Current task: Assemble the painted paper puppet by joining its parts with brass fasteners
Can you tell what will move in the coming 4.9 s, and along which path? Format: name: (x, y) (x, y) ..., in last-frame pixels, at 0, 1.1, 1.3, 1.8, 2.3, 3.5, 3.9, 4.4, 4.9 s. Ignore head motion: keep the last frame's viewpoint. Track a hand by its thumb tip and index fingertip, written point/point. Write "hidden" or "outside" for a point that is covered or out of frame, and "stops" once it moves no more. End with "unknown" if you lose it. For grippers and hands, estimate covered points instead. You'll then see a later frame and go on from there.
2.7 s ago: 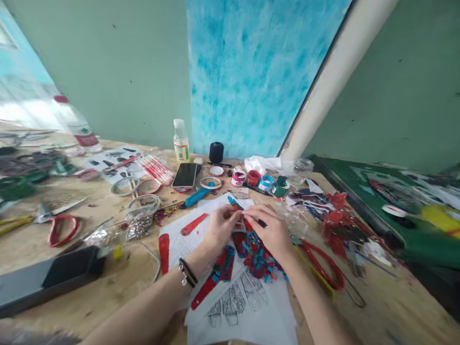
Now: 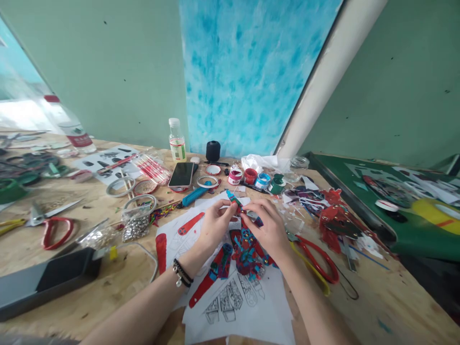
red and blue jointed paper puppet with white back: (249, 249) (243, 242) (242, 240) (240, 237) (240, 235) (247, 220) (245, 215) stops
left hand: (241, 203)/(238, 209) (244, 208)/(244, 209) (245, 209)/(243, 211) (246, 212)/(248, 210) (245, 210)/(242, 214) (240, 218)/(247, 218) (244, 216)/(243, 212) stops
right hand: (244, 215)/(241, 211) (247, 211)/(247, 202) (249, 211)/(248, 206) (251, 214)/(251, 207) (250, 214)/(249, 210) (253, 220)/(249, 219) (252, 221)/(247, 220) (252, 218)/(248, 216) (251, 218)/(252, 215)

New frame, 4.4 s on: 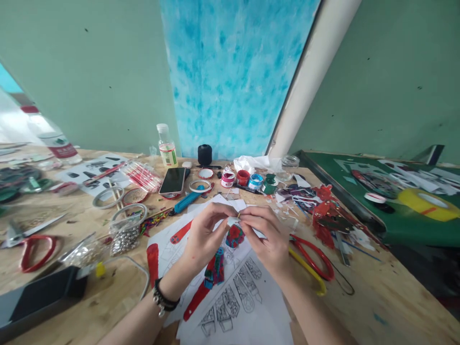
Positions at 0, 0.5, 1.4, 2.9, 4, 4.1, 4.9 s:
left hand: (235, 219)/(234, 218) (235, 220)/(233, 219) (230, 221)/(237, 220) (236, 217)/(231, 216) (237, 218)/(237, 215) (237, 219)/(236, 216) (235, 228)/(243, 231)
right hand: (244, 222)/(239, 220) (243, 221)/(243, 218) (246, 222)/(242, 217) (252, 214)/(247, 208) (242, 220)/(240, 223) (241, 221)/(241, 223) (249, 226)/(243, 223)

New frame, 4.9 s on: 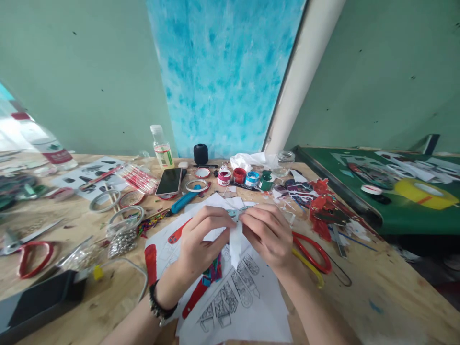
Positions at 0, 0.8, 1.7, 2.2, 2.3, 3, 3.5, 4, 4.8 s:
red and blue jointed paper puppet with white back: (236, 219) (231, 220) (228, 195) (224, 211) (224, 211) (228, 212) (230, 208) (245, 180) (237, 185)
left hand: (229, 226)/(236, 229) (226, 225)/(229, 221) (223, 209)/(218, 207) (204, 203)/(205, 203) (202, 205)/(205, 203) (217, 215)/(218, 204) (209, 201)/(208, 194) (230, 209)/(233, 209) (219, 203)/(230, 206)
right hand: (243, 224)/(236, 221) (240, 220)/(235, 217) (240, 217)/(233, 216) (265, 203)/(262, 198) (270, 200)/(267, 195) (245, 215)/(236, 206) (248, 207)/(244, 207) (256, 197)/(257, 195) (249, 201)/(249, 199)

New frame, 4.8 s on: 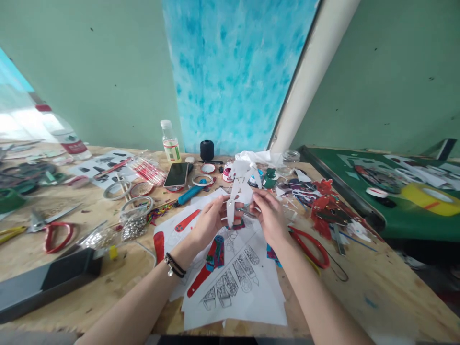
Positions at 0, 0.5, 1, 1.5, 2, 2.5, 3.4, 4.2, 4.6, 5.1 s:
red and blue jointed paper puppet with white back: (242, 180) (241, 182) (239, 181) (240, 180) (239, 182) (239, 194) (236, 193) (244, 180) (230, 192) (226, 178)
left hand: (224, 196)/(235, 200) (233, 204)/(238, 208) unknown
right hand: (253, 195)/(253, 194) (253, 194)/(251, 195) (251, 195)/(249, 196) (251, 195)/(250, 195) (251, 195)/(250, 195) (248, 199)/(246, 200) (249, 195)/(249, 197) (253, 194)/(252, 194) (238, 202)/(236, 200) (270, 189)/(267, 191)

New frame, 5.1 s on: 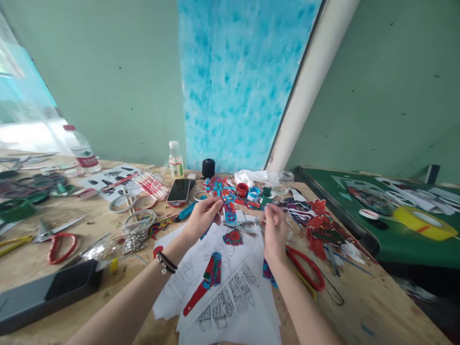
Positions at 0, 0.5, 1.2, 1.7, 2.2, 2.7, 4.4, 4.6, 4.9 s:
red and blue jointed paper puppet with white back: (226, 196) (251, 196) (255, 195) (251, 197) (247, 190) (240, 189) (220, 178) stops
left hand: (225, 201)/(223, 212) (238, 201)/(238, 206) (232, 195)/(235, 196) (245, 213)/(253, 211) (246, 213)/(251, 201) (240, 217)/(245, 207) (232, 185)/(231, 188) unknown
right hand: (266, 207)/(264, 209) (251, 210)/(248, 219) (257, 208)/(256, 215) (255, 209)/(256, 214) (257, 207)/(256, 214) (255, 210)/(255, 215) (234, 234)/(233, 227) (237, 245)/(236, 234) (235, 243)/(235, 230)

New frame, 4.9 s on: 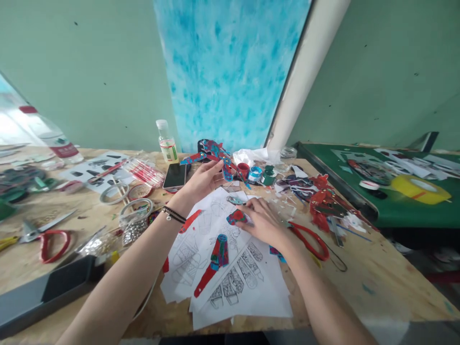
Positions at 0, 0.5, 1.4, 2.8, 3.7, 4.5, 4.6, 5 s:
red and blue jointed paper puppet with white back: (216, 156) (220, 156) (236, 164) (239, 165) (240, 165) (239, 162) stops
short red and blue paper puppet piece: (237, 218) (234, 221) (249, 200) (255, 200) (255, 200) (263, 195) (264, 195) (257, 198)
left hand: (226, 162)/(228, 165) (225, 162)/(227, 167) (251, 174)/(246, 180) (256, 183)/(250, 180) (256, 183)/(250, 185) (255, 178)/(248, 180) stops
right hand: (239, 223)/(237, 211) (234, 227)/(237, 213) (252, 191)/(248, 202) (260, 189)/(257, 194) (258, 190)/(257, 195) (268, 187)/(264, 192) (269, 187)/(265, 192) (261, 190)/(260, 192)

